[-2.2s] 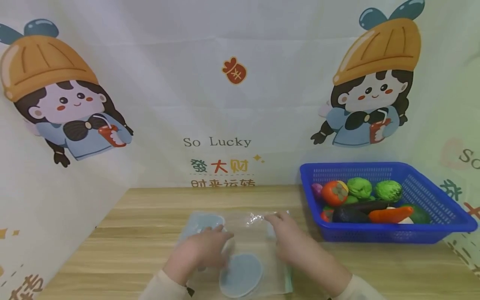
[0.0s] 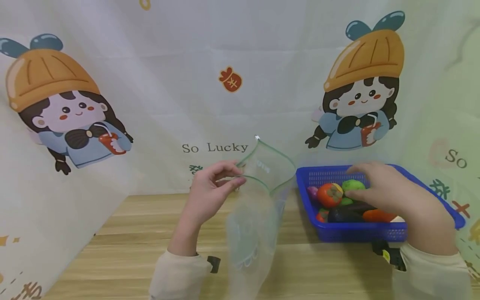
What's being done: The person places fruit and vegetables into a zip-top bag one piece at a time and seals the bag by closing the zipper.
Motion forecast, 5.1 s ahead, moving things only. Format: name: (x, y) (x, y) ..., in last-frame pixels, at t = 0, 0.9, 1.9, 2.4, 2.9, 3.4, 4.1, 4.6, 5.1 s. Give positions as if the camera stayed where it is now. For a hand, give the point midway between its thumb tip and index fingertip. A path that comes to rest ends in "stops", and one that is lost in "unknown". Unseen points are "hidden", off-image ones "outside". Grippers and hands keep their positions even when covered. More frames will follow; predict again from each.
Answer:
clear zip-top bag: (257, 221) (256, 222) (269, 230) (277, 215) (270, 216) (263, 216) stops
orange carrot: (377, 216) hidden (286, 228) (275, 241) (265, 253) stops
plump dark eggplant: (345, 215) (345, 215) (345, 215) (345, 215) (345, 215) (345, 215) (347, 218) (347, 217) (339, 179)
left hand: (237, 177) (241, 181) (259, 192) (236, 174) (229, 167) stops

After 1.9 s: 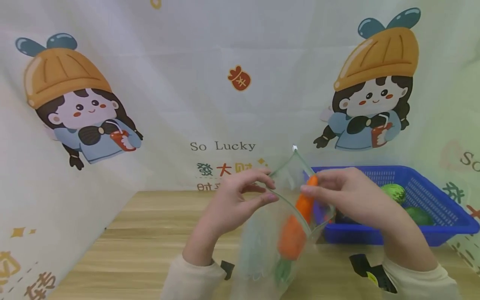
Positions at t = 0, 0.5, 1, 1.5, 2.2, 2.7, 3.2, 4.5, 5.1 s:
clear zip-top bag: (276, 229) (284, 215) (277, 216) (270, 215) (270, 216) (269, 215) (270, 215) (286, 217) (282, 212)
orange carrot: (295, 228) (285, 240) (274, 252) (274, 252) (278, 254) (276, 253) (277, 253) (280, 281) (280, 241)
plump dark eggplant: (345, 218) (345, 218) (345, 218) (345, 218) (356, 220) (356, 219) (349, 180) (276, 249) (285, 268)
left hand: (267, 192) (244, 172) (237, 166) (235, 165) (239, 164) (237, 163) (237, 163) (251, 170) (239, 161)
right hand: (294, 186) (298, 161) (296, 164) (300, 174) (328, 207) (328, 204) (324, 174) (290, 158) (298, 152)

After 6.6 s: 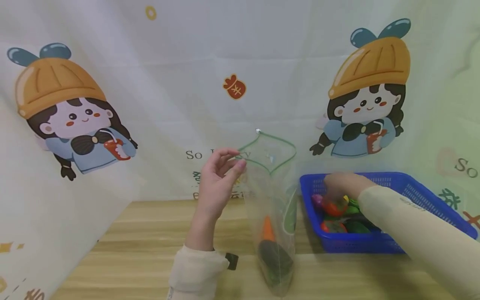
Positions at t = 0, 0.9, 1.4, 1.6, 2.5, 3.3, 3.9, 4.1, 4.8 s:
orange carrot: (268, 232) (267, 231) (266, 231) (266, 230) (271, 245) stops
red tomato: (335, 205) (319, 125) (267, 152) (269, 165) (266, 228) stops
right hand: (317, 196) (304, 125) (257, 150) (259, 162) (266, 162) (290, 160) unknown

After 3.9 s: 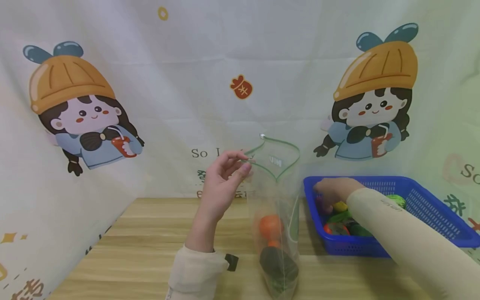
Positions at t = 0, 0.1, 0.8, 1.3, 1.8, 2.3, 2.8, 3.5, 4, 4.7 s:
purple onion: (325, 206) (325, 206) (324, 196) (316, 145) (269, 138) (269, 233) (265, 238) (266, 233) (269, 236) (269, 237)
yellow peach: (341, 206) (341, 206) (341, 206) (341, 206) (341, 206) (341, 206) (341, 206) (334, 203) (332, 197) (313, 165)

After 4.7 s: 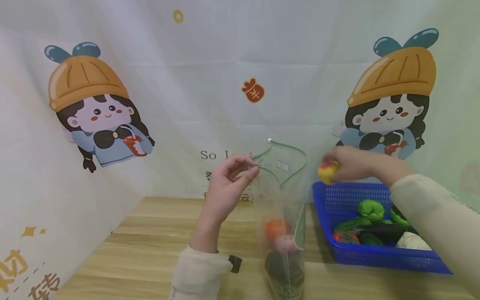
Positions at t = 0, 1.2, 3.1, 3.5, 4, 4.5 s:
yellow peach: (328, 172) (273, 215) (281, 212) (281, 214) stops
small green cabbage: (371, 210) (371, 210) (371, 209) (373, 211) (371, 207) (352, 186)
right hand: (314, 170) (272, 151) (354, 202) (356, 202) (354, 199) (339, 183)

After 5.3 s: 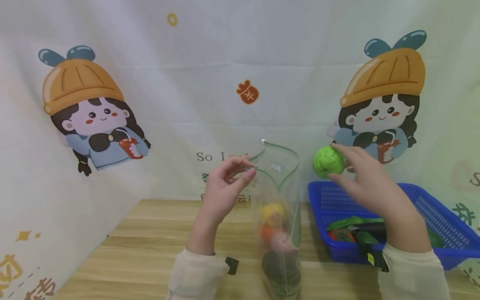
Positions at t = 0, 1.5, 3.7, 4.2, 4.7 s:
small green cabbage: (329, 163) (268, 234) stops
white garlic bulb: (404, 239) (404, 239) hidden (383, 204) (330, 136)
right hand: (317, 160) (293, 161) unknown

